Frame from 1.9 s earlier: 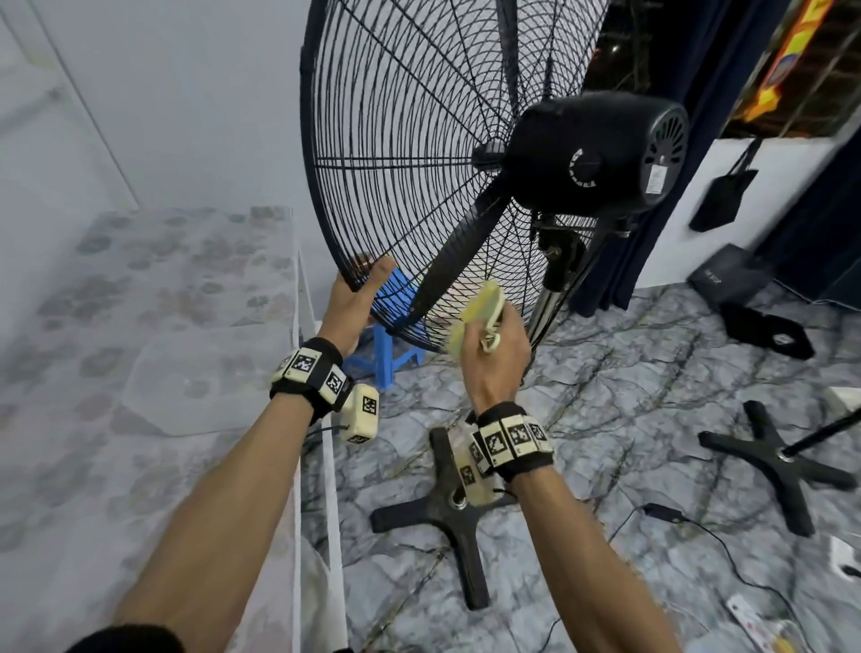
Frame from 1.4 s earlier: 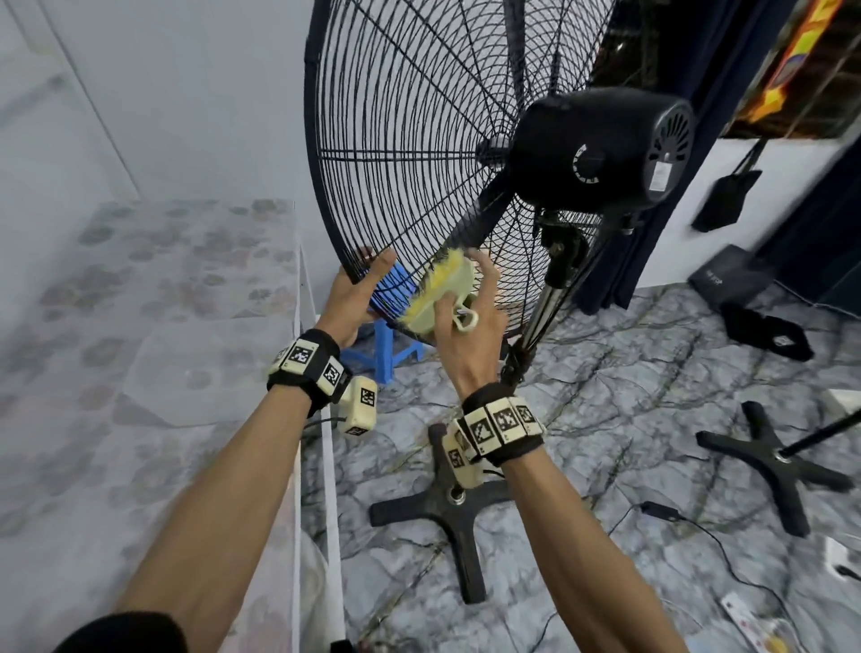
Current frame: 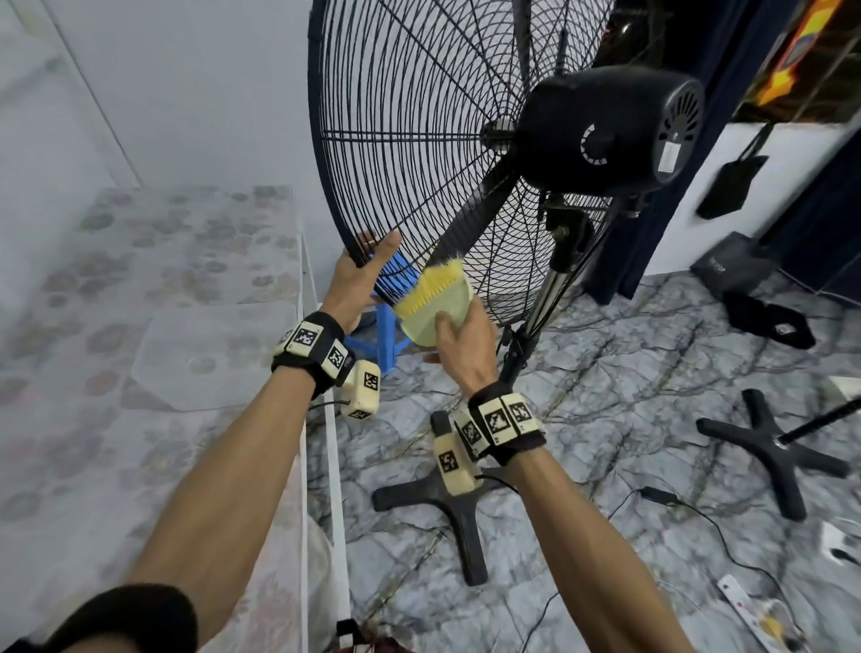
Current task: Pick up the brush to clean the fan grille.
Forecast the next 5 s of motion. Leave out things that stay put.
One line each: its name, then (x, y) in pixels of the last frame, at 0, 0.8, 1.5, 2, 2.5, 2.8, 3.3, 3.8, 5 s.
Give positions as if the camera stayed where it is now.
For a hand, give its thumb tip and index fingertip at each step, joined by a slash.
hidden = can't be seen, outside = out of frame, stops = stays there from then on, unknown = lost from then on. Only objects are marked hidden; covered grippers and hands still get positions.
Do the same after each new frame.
yellow hand brush: (435, 303) (467, 321) (441, 334) (460, 341) (420, 320) (460, 331) (513, 243) (526, 213) (516, 221)
left hand: (401, 231)/(394, 245) (403, 229)/(397, 240) (402, 235)/(398, 240) (401, 236)/(397, 238) (398, 234)/(394, 242) (409, 251)/(394, 257) (445, 276)/(410, 274) (443, 284)/(408, 276) (443, 292)/(413, 280)
right hand: (444, 313)/(453, 310) (471, 334)/(479, 327) (431, 341)/(445, 330) (459, 352)/(469, 347) (428, 332)/(436, 324) (468, 339)/(479, 326) (525, 240)/(536, 222) (536, 215)/(556, 187) (514, 223)/(544, 185)

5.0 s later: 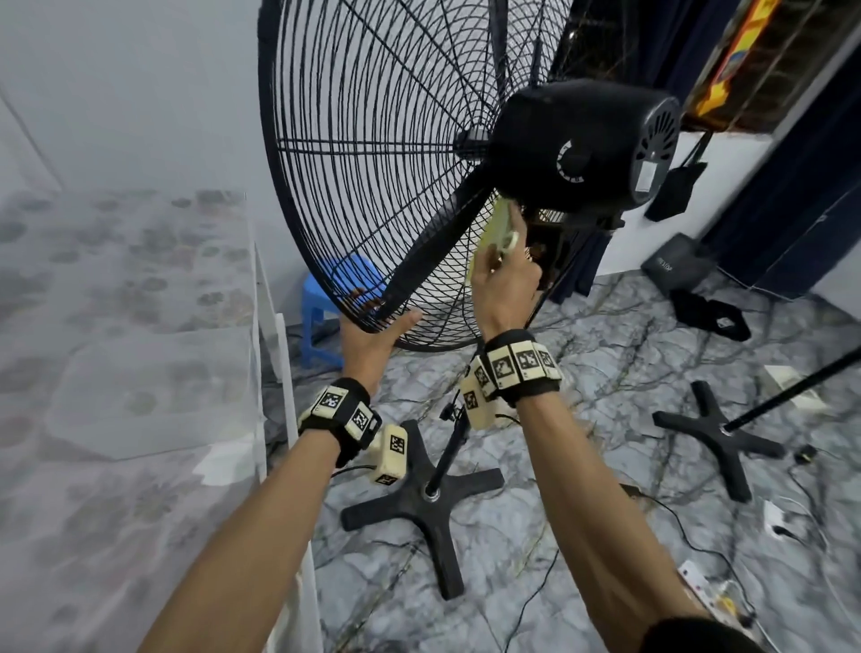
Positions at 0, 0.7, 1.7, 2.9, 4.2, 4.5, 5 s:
yellow hand brush: (492, 240) (489, 262) (501, 271) (472, 328) (438, 366) (443, 363) (450, 359)
right hand: (490, 242)/(521, 203) (492, 270)/(516, 235) (508, 285)/(529, 256) (476, 341)/(497, 310) (438, 398)/(436, 388) (450, 381)/(453, 378) (449, 380)/(453, 372)

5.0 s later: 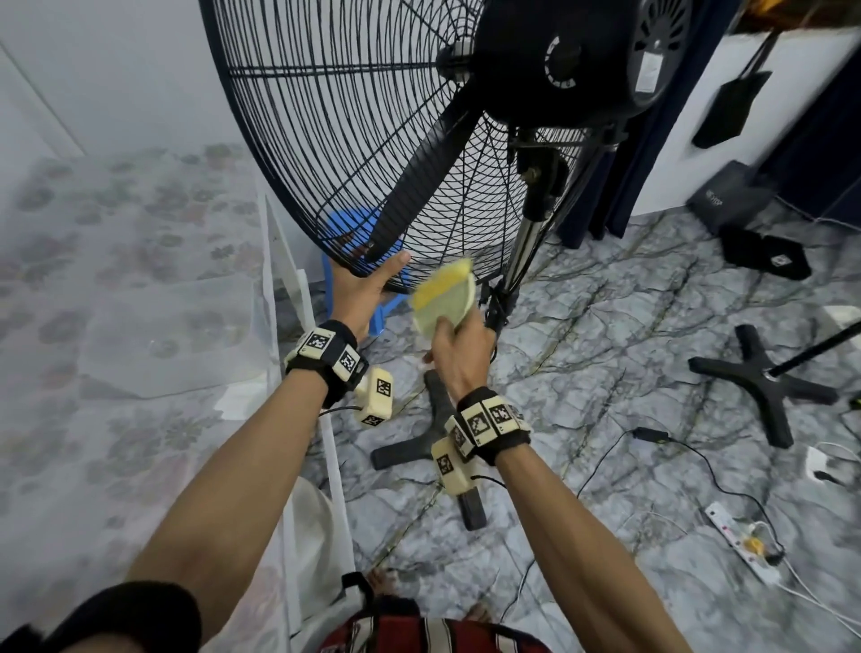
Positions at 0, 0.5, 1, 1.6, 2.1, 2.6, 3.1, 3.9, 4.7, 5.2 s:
yellow hand brush: (444, 298) (497, 300) (461, 292) (473, 293) (457, 291) (456, 291) (468, 272) (459, 266) (456, 259) (466, 267)
left hand: (406, 254)/(377, 239) (406, 253)/(368, 234) (399, 248)/(367, 237) (399, 251)/(365, 238) (398, 247)/(364, 238) (397, 247)/(360, 243) (424, 257)/(386, 246) (423, 259)/(400, 250) stops
right hand: (443, 318)/(449, 311) (487, 316)/(487, 320) (456, 312)/(458, 312) (478, 316)/(477, 305) (460, 305)/(462, 299) (463, 304)/(469, 299) (472, 288)/(475, 278) (461, 278)/(467, 263) (456, 265)/(471, 253) (468, 272)/(482, 247)

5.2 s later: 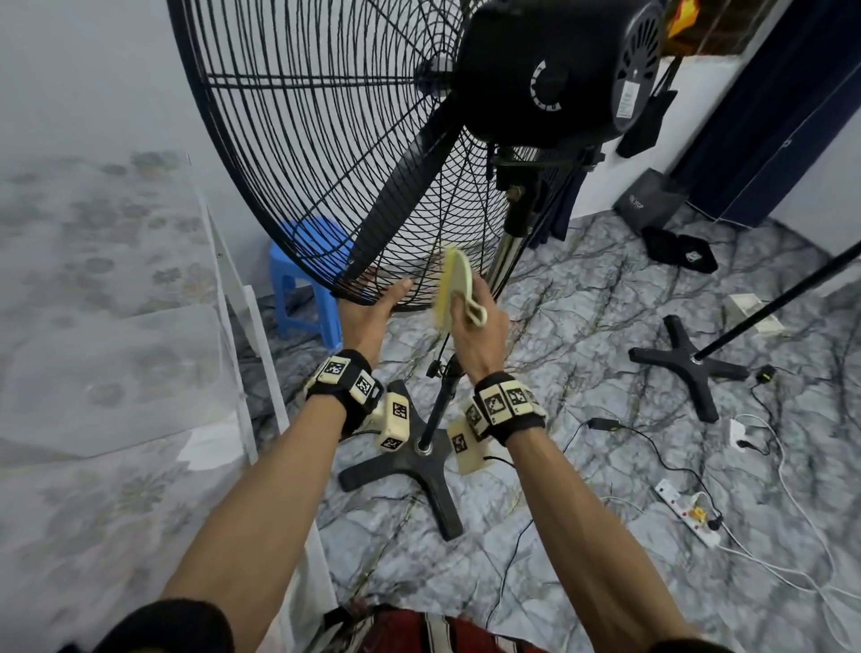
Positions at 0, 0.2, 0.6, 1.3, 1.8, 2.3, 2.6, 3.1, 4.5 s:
yellow hand brush: (455, 285) (488, 259) (489, 263) (462, 264) (487, 251) (483, 241) (492, 232) (472, 233) (488, 184)
right hand: (458, 291)/(469, 265) (485, 271)/(494, 243) (487, 278)/(501, 255) (467, 276)/(475, 247) (489, 265)/(501, 241) (481, 259)/(496, 232) (486, 250)/(500, 220) (468, 249)/(484, 219) (485, 211)/(499, 178)

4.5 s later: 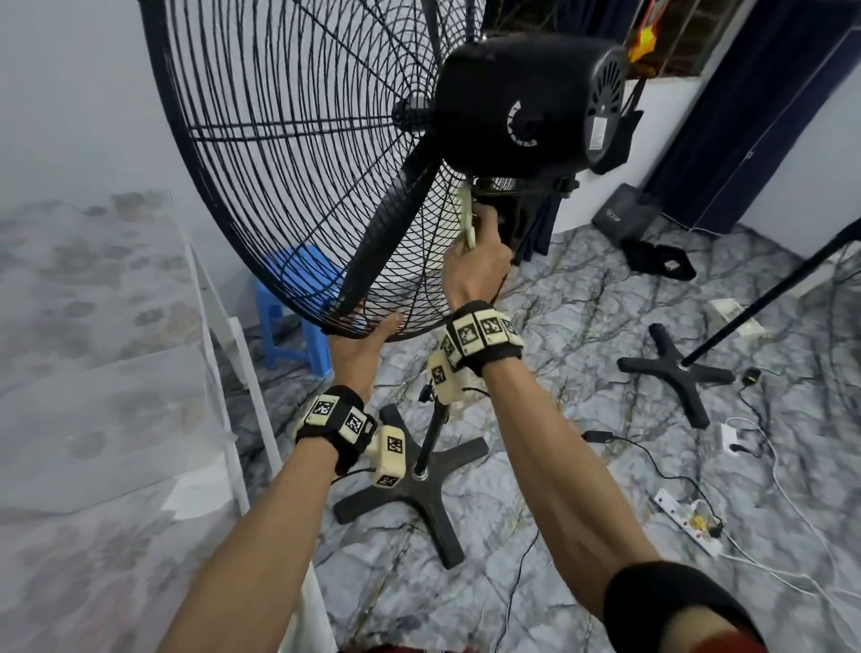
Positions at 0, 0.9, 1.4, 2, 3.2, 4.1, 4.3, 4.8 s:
yellow hand brush: (467, 215) (454, 214) (463, 209) (442, 219) (470, 238) (467, 231) (463, 221) (470, 288)
right hand: (466, 241)/(477, 209) (452, 238)/(458, 214) (460, 242)/(471, 215) (448, 246)/(456, 225) (468, 275)/(473, 243) (454, 276)/(469, 226) (455, 268)/(464, 229) (462, 316)/(473, 295)

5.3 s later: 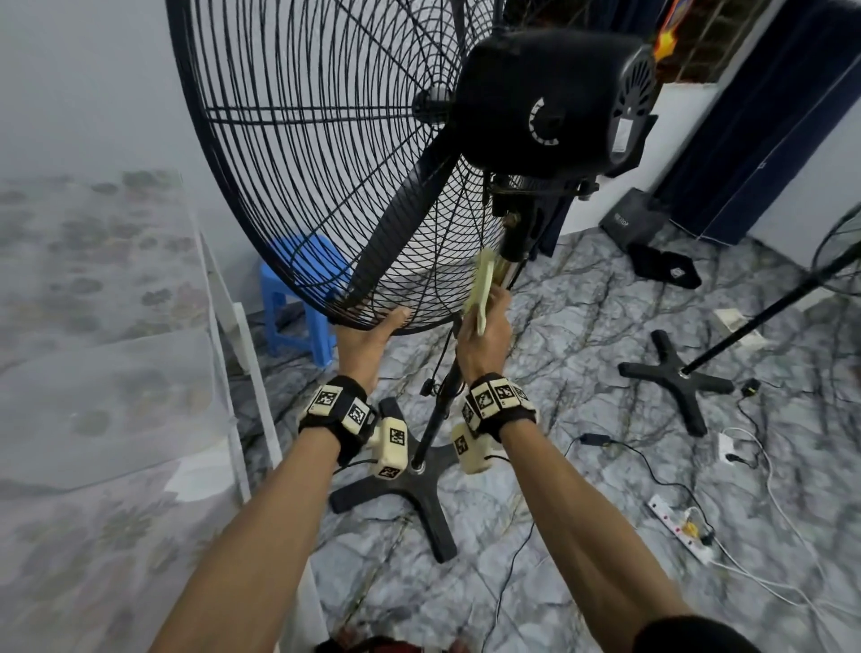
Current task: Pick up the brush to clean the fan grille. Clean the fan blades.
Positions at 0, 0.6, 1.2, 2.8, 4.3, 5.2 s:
yellow hand brush: (483, 285) (459, 330) (477, 330) (499, 303) (507, 295) (516, 286)
left hand: (408, 307)/(383, 295) (408, 306)/(382, 294) (483, 331)/(485, 335) (522, 317)/(502, 323) (526, 308)/(507, 315) (527, 295)/(508, 293)
right hand: (476, 301)/(485, 291) (461, 337)/(470, 335) (470, 366)/(477, 331) (547, 211)/(518, 225) (551, 215)/(523, 219) (549, 217)/(522, 215)

